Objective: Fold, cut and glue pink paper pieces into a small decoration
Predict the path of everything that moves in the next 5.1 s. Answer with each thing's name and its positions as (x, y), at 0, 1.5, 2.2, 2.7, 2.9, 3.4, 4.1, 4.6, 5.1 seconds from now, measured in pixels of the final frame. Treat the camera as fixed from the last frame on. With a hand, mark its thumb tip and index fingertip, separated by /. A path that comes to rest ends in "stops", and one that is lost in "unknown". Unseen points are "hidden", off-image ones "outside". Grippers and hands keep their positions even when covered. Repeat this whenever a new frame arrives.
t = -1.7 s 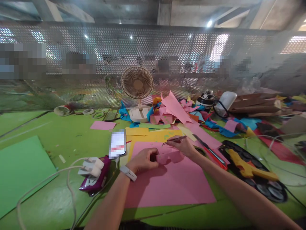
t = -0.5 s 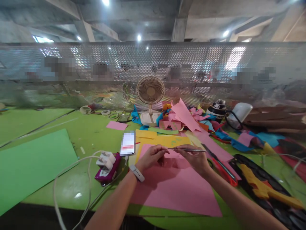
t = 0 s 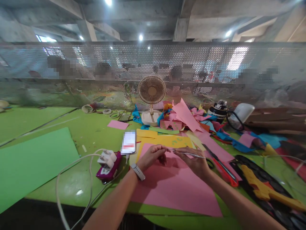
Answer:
small folded pink paper piece: (172, 153) (171, 154) (172, 153) (173, 153) (174, 153) (175, 154) (178, 158) (177, 159) (176, 160)
curved metal tweezers: (187, 153) (187, 156) (189, 150) (188, 147) (188, 146) (189, 145) (190, 145) (190, 146) (202, 138)
right hand: (178, 156)/(175, 152) (178, 158)/(175, 152) (179, 151)/(178, 149) (180, 149)/(179, 147) (180, 147)/(179, 146) (181, 146)/(180, 146) (182, 147)/(180, 146) (182, 147)/(180, 145) (192, 139)/(188, 138)

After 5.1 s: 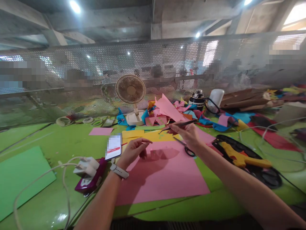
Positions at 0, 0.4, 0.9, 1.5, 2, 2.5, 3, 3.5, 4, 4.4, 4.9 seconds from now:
curved metal tweezers: (179, 125) (172, 134) (175, 130) (175, 142) (174, 143) (173, 144) (174, 144) (174, 144) (177, 140) (173, 148) (172, 149)
left hand: (150, 145)/(152, 145) (156, 162)/(154, 156) (155, 159)/(151, 157) (160, 157)/(155, 156) (160, 159)/(156, 157) (160, 160)/(157, 158) (161, 160)/(157, 158) (159, 154)/(157, 157) (159, 155)/(155, 157) (160, 158)/(157, 158) (160, 156)/(157, 161)
right hand: (170, 128)/(169, 128) (167, 134)/(166, 134) (172, 131)/(170, 131) (169, 145)/(168, 145) (168, 145)/(167, 146) (168, 145)/(168, 146) (169, 145)/(168, 146) (169, 146)/(168, 146) (171, 142)/(168, 136) (167, 148)/(162, 144) (167, 150)/(161, 145)

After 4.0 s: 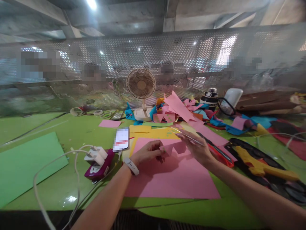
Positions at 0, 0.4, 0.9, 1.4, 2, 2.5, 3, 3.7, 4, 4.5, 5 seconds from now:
curved metal tweezers: (188, 137) (182, 145) (182, 146) (181, 146) (181, 145) (184, 143) (184, 140) (182, 148) stops
left hand: (167, 151)/(162, 152) (168, 153)/(164, 154) (168, 152)/(163, 156) (168, 152)/(164, 157) (167, 148)/(164, 155) (169, 156)/(163, 154) (163, 152)/(159, 149) (166, 156)/(160, 154) (166, 157)/(164, 154) (166, 164)/(165, 155) (166, 163)/(164, 157)
right hand: (181, 138)/(178, 133) (176, 145)/(170, 140) (176, 146)/(170, 141) (175, 147)/(169, 143) (175, 147)/(169, 143) (176, 143)/(171, 139) (186, 141)/(176, 141) (217, 115)/(209, 110) (233, 138)/(224, 135) (273, 174)/(255, 160) (269, 172)/(254, 158)

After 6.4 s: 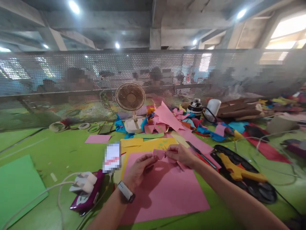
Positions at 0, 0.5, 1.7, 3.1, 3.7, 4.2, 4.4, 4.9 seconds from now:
small folded pink paper piece: (161, 155) (151, 145) (147, 139) (152, 145) (155, 147) stops
yellow hot glue gun: (239, 171) (239, 171) (239, 171) hidden (168, 156) stops
left hand: (155, 158)/(155, 157) (142, 149)/(141, 147) (139, 148)/(138, 145) (143, 151)/(144, 149) (145, 152)/(149, 151) stops
right hand: (165, 154)/(166, 157) (177, 145)/(180, 149) (223, 165)/(222, 167) unknown

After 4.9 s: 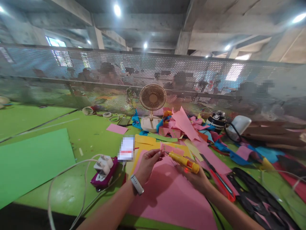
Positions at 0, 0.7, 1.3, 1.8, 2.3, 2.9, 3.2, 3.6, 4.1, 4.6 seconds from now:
small folded pink paper piece: (172, 149) (171, 149) (172, 150) (169, 149) (164, 143) (161, 142) (160, 141) stops
curved metal tweezers: (185, 172) (185, 172) (185, 172) (185, 172) (185, 172) (185, 172) (190, 162) (188, 155) (179, 152) (175, 153)
yellow hot glue gun: (185, 164) (185, 164) (186, 164) (187, 169) (256, 195) (262, 205) stops
left hand: (162, 152)/(165, 153) (163, 153)/(165, 153) (163, 153)/(166, 153) (163, 153)/(164, 153) (156, 146)/(156, 144) (153, 145)/(151, 143) stops
right hand: (177, 166)/(174, 159) (177, 167)/(175, 159) (178, 167)/(175, 159) (192, 174)/(186, 165) (262, 206)/(258, 188) (191, 181)/(195, 183) (195, 160)/(192, 158) (180, 149)/(182, 153) (172, 151)/(171, 150) (170, 152)/(168, 152)

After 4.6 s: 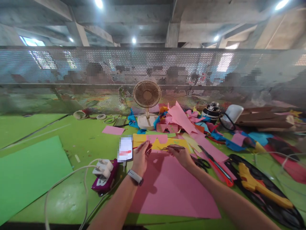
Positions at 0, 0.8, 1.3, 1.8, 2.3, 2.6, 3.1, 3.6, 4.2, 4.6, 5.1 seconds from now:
small folded pink paper piece: (157, 139) (158, 140) (157, 138) (164, 143) (166, 146) stops
curved metal tweezers: (174, 148) (174, 147) (178, 145) (182, 144) stops
left hand: (149, 143)/(148, 142) (150, 143)/(149, 142) (151, 143)/(149, 141) (156, 147)/(156, 145) (160, 149)/(161, 149) (162, 149)/(162, 149) stops
right hand: (169, 148)/(167, 148) (170, 147)/(168, 148) (172, 145)/(170, 146) (178, 142)/(174, 145) stops

